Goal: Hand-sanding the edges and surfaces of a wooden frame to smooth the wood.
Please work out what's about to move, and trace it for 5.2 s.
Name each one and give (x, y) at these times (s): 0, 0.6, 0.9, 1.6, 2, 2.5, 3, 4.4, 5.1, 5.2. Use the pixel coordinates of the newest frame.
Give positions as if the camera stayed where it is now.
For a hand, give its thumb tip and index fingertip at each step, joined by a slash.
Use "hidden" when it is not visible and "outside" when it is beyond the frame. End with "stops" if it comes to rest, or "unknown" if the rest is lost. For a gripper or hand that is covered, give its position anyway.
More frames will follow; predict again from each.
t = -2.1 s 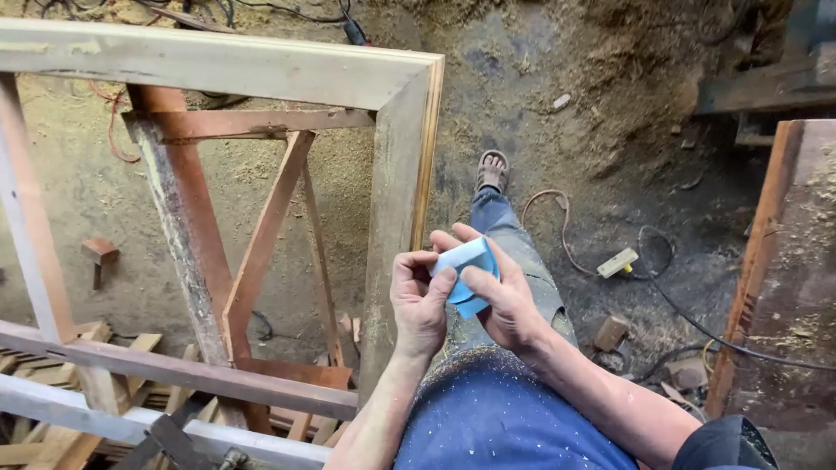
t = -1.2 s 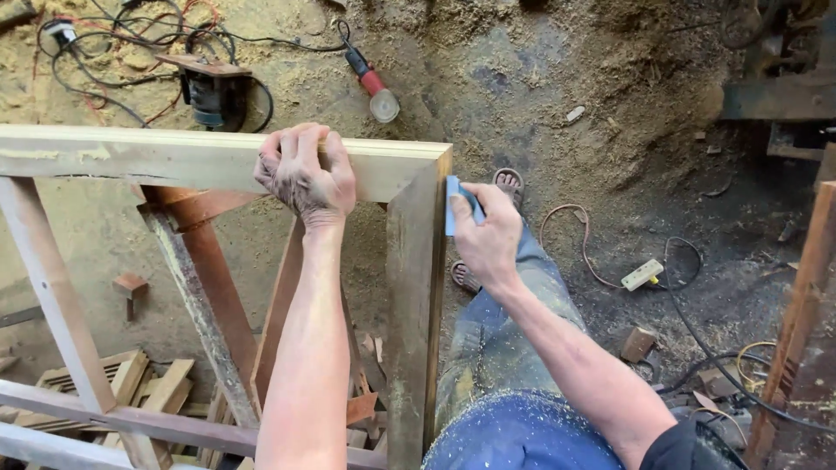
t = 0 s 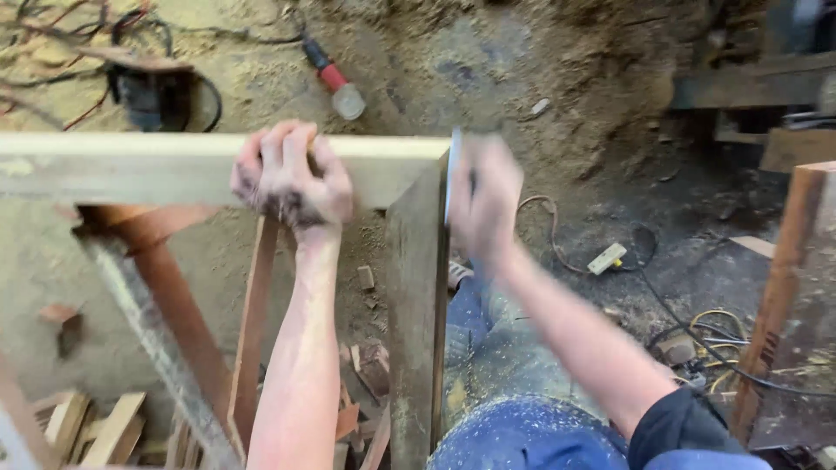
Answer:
folded blue sandpaper: (457, 176) (452, 308) (455, 302) (463, 278) (456, 283) (456, 280) (448, 314) (478, 147) (444, 346) (438, 447)
left hand: (319, 137)/(317, 131) (318, 149)/(319, 148) (325, 148)/(323, 153) (212, 326)/(164, 355) (198, 322)/(159, 360) (206, 324)/(161, 349) (204, 317)/(160, 347) (207, 326)/(160, 350) (194, 326)/(150, 345) (211, 331)/(144, 343)
right hand: (462, 151)/(459, 167) (454, 299)/(457, 301) (460, 294)/(464, 289) (468, 260)/(471, 264) (461, 268)/(468, 275) (466, 265)/(468, 276) (454, 296)/(450, 298) (468, 128)/(480, 154) (442, 329)/(441, 340) (439, 436)/(440, 447)

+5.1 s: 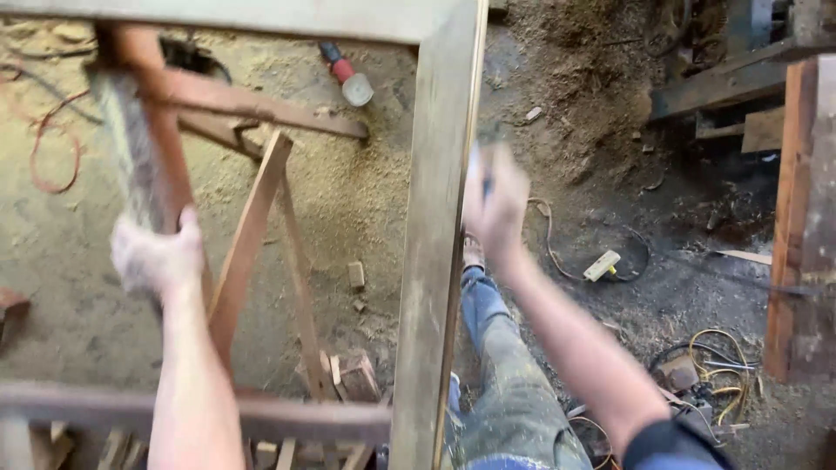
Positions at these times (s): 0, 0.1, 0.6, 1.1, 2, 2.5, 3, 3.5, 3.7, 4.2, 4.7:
folded blue sandpaper: (478, 180) (462, 330) (461, 263) (469, 258) (444, 433) outside outside outside (437, 412) (432, 457) (445, 457)
left hand: (188, 210)/(134, 220) (207, 211)/(132, 200) (407, 292)/(395, 269) (410, 298)/(400, 270) (401, 329)/(398, 303) (397, 323)/(396, 295) (403, 296)/(403, 267) (401, 290)/(397, 260) (397, 289)/(389, 255) (405, 297)/(405, 268) (421, 310)/(412, 281)
right hand: (478, 154)/(475, 175) (464, 314)/(464, 333) (462, 251)/(467, 239) (470, 239)/(476, 257) (441, 423)/(437, 432) outside outside outside (438, 402)/(437, 414) (435, 451)/(428, 458) (453, 436)/(447, 449)

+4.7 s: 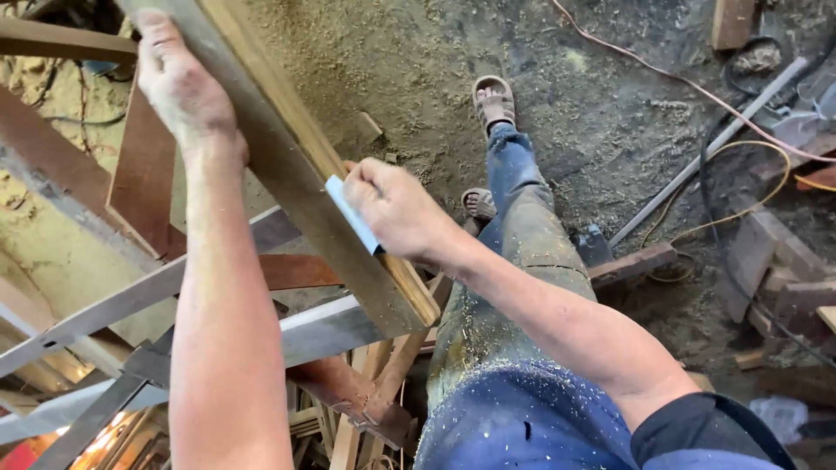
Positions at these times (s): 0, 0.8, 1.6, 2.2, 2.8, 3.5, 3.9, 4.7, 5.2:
folded blue sandpaper: (353, 215) (415, 293) outside outside outside (422, 294) (412, 303) (340, 204) (364, 229)
left hand: (144, 19)/(192, 16) (140, 10)/(175, 5) (185, 32)/(208, 40) (188, 42)/(201, 47) (187, 50)/(204, 53) (129, 20)/(186, 21) (227, 61)/(250, 69) (116, 24)/(147, 14) (134, 22)/(156, 6)
right hand: (351, 187)/(353, 205) (418, 297)/(424, 306) outside outside outside (417, 290)/(428, 303) (409, 297)/(416, 300) (323, 186)/(336, 202) (349, 229)/(355, 213)

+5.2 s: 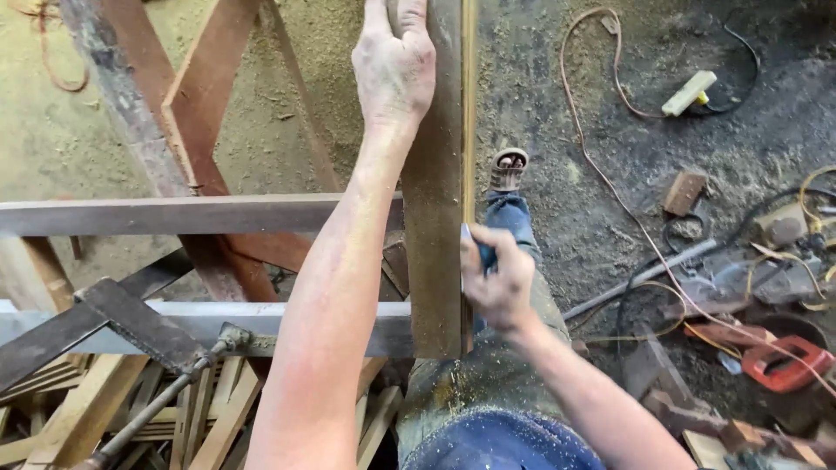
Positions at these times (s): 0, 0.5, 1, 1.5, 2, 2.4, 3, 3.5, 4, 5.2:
folded blue sandpaper: (478, 253) (481, 322) (477, 290) (483, 300) (478, 292) (474, 263) outside outside outside (467, 257)
left hand: outside (410, 51)/(420, 73) (402, 113)/(406, 125) (403, 46)/(403, 61) (411, 19)/(419, 6) outside outside (415, 34)/(396, 40) (416, 34)/(394, 40) outside/(408, 1)
right hand: (465, 248)/(471, 236) (468, 314)/(465, 311) (462, 287)/(464, 282) (464, 286)/(467, 291) (463, 283)/(466, 283) (460, 252)/(461, 251) outside outside outside (443, 232)/(449, 245)

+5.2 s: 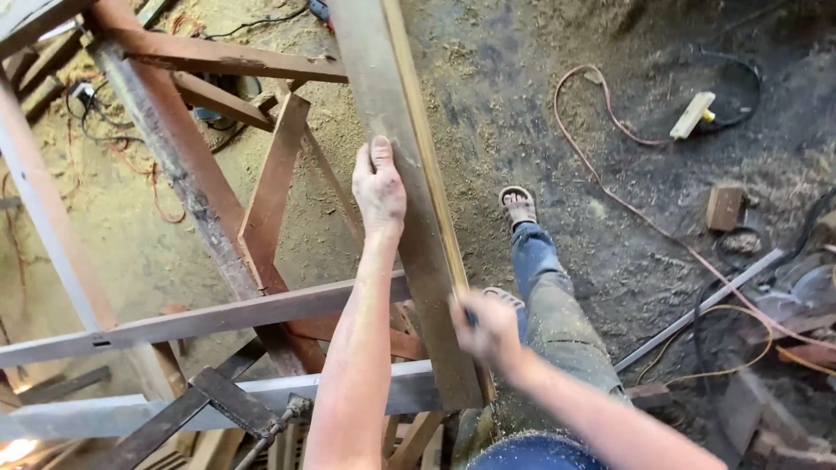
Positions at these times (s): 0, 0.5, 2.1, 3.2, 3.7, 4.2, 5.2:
folded blue sandpaper: (466, 313) (451, 231) (415, 70) outside (448, 244) (485, 405) (392, 38)
right hand: (442, 296)/(450, 306) (430, 212)/(436, 227) (397, 57)/(401, 74) outside (438, 230)/(442, 245) (474, 399)/(477, 390) (383, 24)/(389, 41)

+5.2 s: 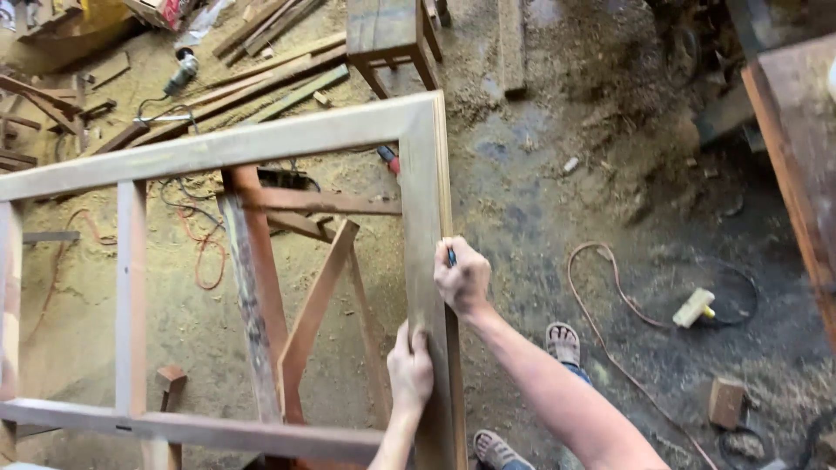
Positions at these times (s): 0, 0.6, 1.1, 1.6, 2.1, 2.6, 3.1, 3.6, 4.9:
folded blue sandpaper: (449, 256) (437, 83) (428, 86) (419, 90) (419, 94) (392, 99) (407, 102) (408, 99) (413, 94)
left hand: (418, 332)/(416, 318) (419, 338)/(412, 329) (395, 289)/(385, 276) (392, 155)/(380, 162) (385, 131)/(386, 151) stops
right hand: (445, 246)/(446, 257) (441, 69)/(440, 85) (485, 171)/(487, 178) (416, 88)/(419, 91) (411, 98)/(422, 91) (390, 102)/(398, 97) (405, 103)/(410, 101) (402, 103)/(407, 99) (407, 97)/(416, 94)

